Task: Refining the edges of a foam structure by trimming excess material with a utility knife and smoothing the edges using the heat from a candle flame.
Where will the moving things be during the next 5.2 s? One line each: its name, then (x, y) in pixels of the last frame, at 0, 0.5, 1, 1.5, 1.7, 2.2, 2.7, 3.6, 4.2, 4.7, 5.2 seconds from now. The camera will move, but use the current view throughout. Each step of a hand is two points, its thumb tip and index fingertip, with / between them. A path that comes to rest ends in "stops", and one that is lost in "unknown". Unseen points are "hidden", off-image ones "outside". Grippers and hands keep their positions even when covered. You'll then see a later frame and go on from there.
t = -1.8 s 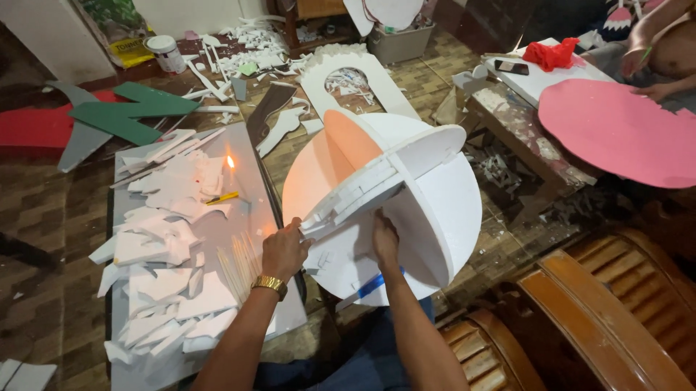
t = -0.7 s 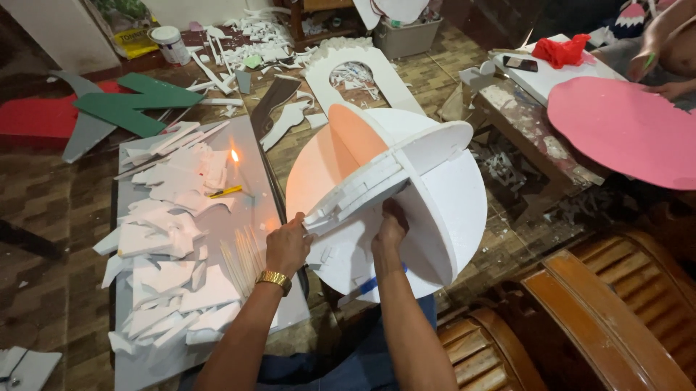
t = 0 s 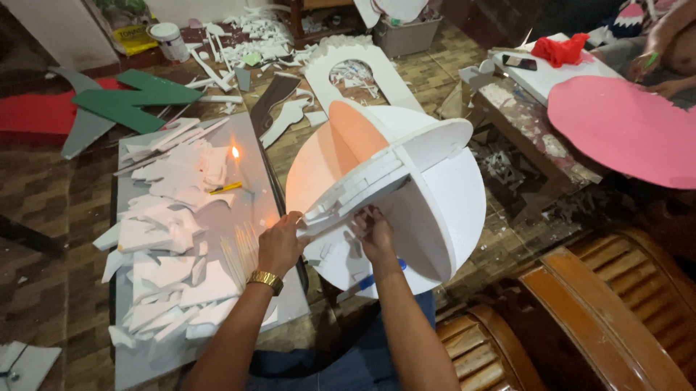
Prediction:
translucent glue stick: hidden hidden hidden (352, 245) (335, 231) (296, 199) (261, 170) (249, 167) stops
left hand: (308, 241)/(300, 220) (302, 241)/(292, 232) (308, 242)/(300, 232) (307, 238)/(302, 229) (309, 234)/(302, 223) (309, 229)/(298, 217) (296, 228)/(292, 222) (292, 227)/(292, 227) (293, 231)/(296, 229) stops
right hand: (377, 208)/(365, 205) (378, 207)/(373, 205) (377, 208)/(372, 204) (348, 263)/(342, 255) (311, 257)/(303, 244) (299, 224)/(298, 212) (263, 180)/(263, 184) (256, 173)/(255, 183) stops

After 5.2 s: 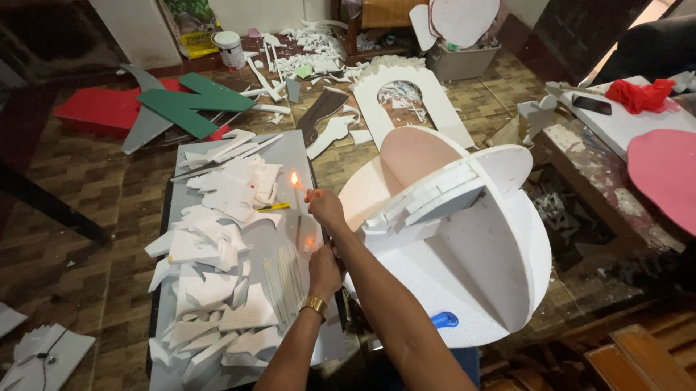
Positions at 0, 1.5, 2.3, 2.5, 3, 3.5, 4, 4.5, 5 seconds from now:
translucent glue stick: (302, 189) (304, 202) (419, 286) (394, 275) (433, 246) (429, 244) (439, 249) (448, 236) (449, 235)
left hand: (342, 264)/(343, 253) (344, 256)/(343, 248) (361, 259)/(344, 241) (361, 258)/(346, 242) (363, 257)/(342, 240) (361, 259)/(348, 233) (363, 261)/(351, 235) (362, 265)/(353, 226) (362, 266)/(355, 225)
right hand: (309, 193)/(305, 206) (310, 211)/(306, 213) (424, 301)/(415, 298) (404, 283)/(399, 281) (434, 255)/(421, 251) (436, 254)/(421, 252) (449, 248)/(441, 246) (453, 242)/(445, 244) (450, 239)/(443, 241)

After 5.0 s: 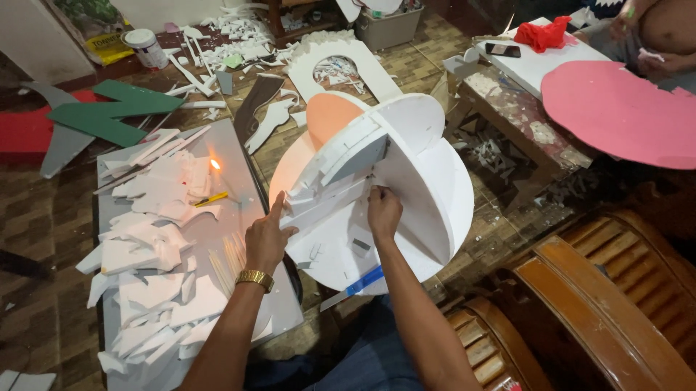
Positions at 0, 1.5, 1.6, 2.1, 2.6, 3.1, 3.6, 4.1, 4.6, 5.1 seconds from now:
left hand: (296, 230)/(281, 193) (297, 225)/(283, 197) (298, 225)/(284, 200) (304, 224)/(284, 200) (308, 207)/(297, 179) (311, 209)/(296, 190) (312, 208)/(300, 194) (309, 220)/(296, 190) (297, 225)/(292, 193) (299, 222)/(289, 195)
right hand: (375, 189)/(371, 193) (363, 202)/(363, 200) (358, 199)/(359, 198) (338, 193)/(357, 200) (341, 196)/(357, 196) (340, 197)/(356, 196) (342, 198)/(357, 197) (341, 200)/(356, 197) (348, 208)/(355, 200) (349, 210)/(351, 203)

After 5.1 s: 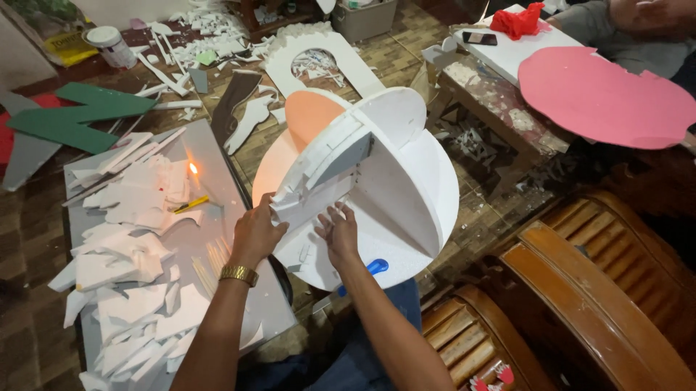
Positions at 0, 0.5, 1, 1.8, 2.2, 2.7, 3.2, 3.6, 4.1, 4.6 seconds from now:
left hand: (285, 227)/(273, 199) (286, 232)/(273, 210) (289, 237)/(275, 213) (297, 207)/(286, 190) (295, 220)/(281, 193) (274, 241)/(263, 230) (276, 235)/(264, 228) (288, 231)/(267, 208) (290, 224)/(272, 215) (291, 226)/(272, 217)
right hand: (335, 211)/(338, 204) (332, 208)/(330, 201) (333, 207)/(332, 200) (339, 202)/(338, 196) (339, 200)/(332, 194) (339, 202)/(331, 196) (336, 204)/(327, 200) (336, 205)/(328, 201) (316, 242)/(309, 240) (301, 235)/(294, 233)

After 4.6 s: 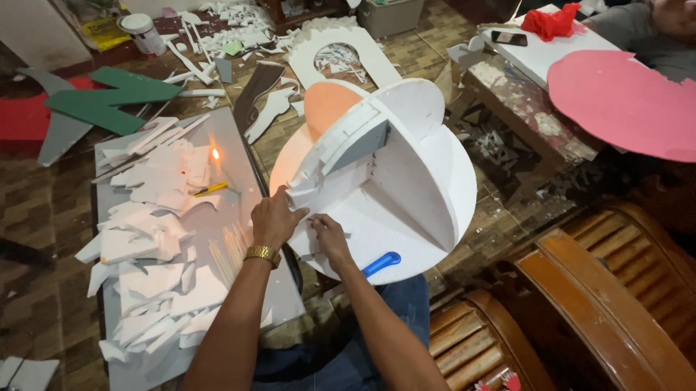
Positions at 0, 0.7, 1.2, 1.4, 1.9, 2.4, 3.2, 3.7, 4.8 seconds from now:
blue-handled knife: (371, 269) (371, 269) (371, 269) (371, 269) (371, 269) (371, 269) (371, 269) (348, 287) (226, 223)
translucent glue stick: (311, 220) (308, 218) hidden hidden hidden hidden (381, 207) (382, 231) (382, 231)
left hand: (306, 213)/(288, 203) (306, 214)/(288, 202) (305, 213)/(289, 203) (304, 214)/(287, 201) (303, 214)/(287, 204) (310, 201)/(288, 184) (310, 210)/(286, 179) (301, 222)/(287, 203) (308, 200)/(290, 188)
right hand: (316, 222)/(309, 220) (314, 218)/(310, 222) (329, 213)/(324, 217) (313, 212)/(315, 210) (346, 217)/(348, 213) (374, 238)/(368, 217) (398, 225)/(392, 210) (383, 279)/(365, 269) (328, 206)/(330, 190)

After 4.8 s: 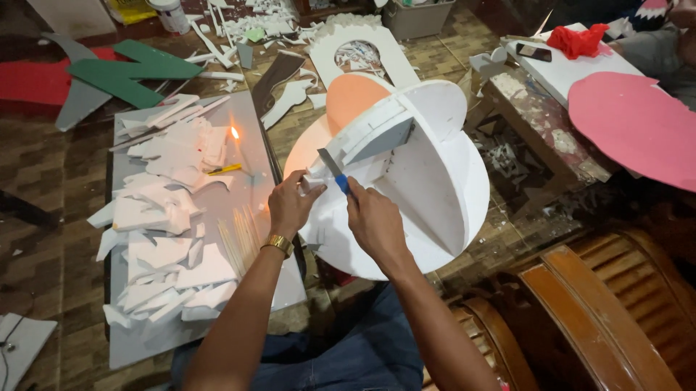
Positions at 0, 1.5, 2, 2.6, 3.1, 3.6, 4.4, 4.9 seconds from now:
blue-handled knife: (339, 178) (326, 182) (319, 184) (339, 186) (332, 174) (325, 173) (313, 179) (309, 179)
right hand: (350, 196)/(352, 181) (343, 199)/(342, 184) (341, 206)/(341, 189) (364, 214)/(364, 194) (353, 194)/(355, 182) (350, 190)/(352, 179) (344, 201)/(347, 188) (339, 200)/(340, 188)

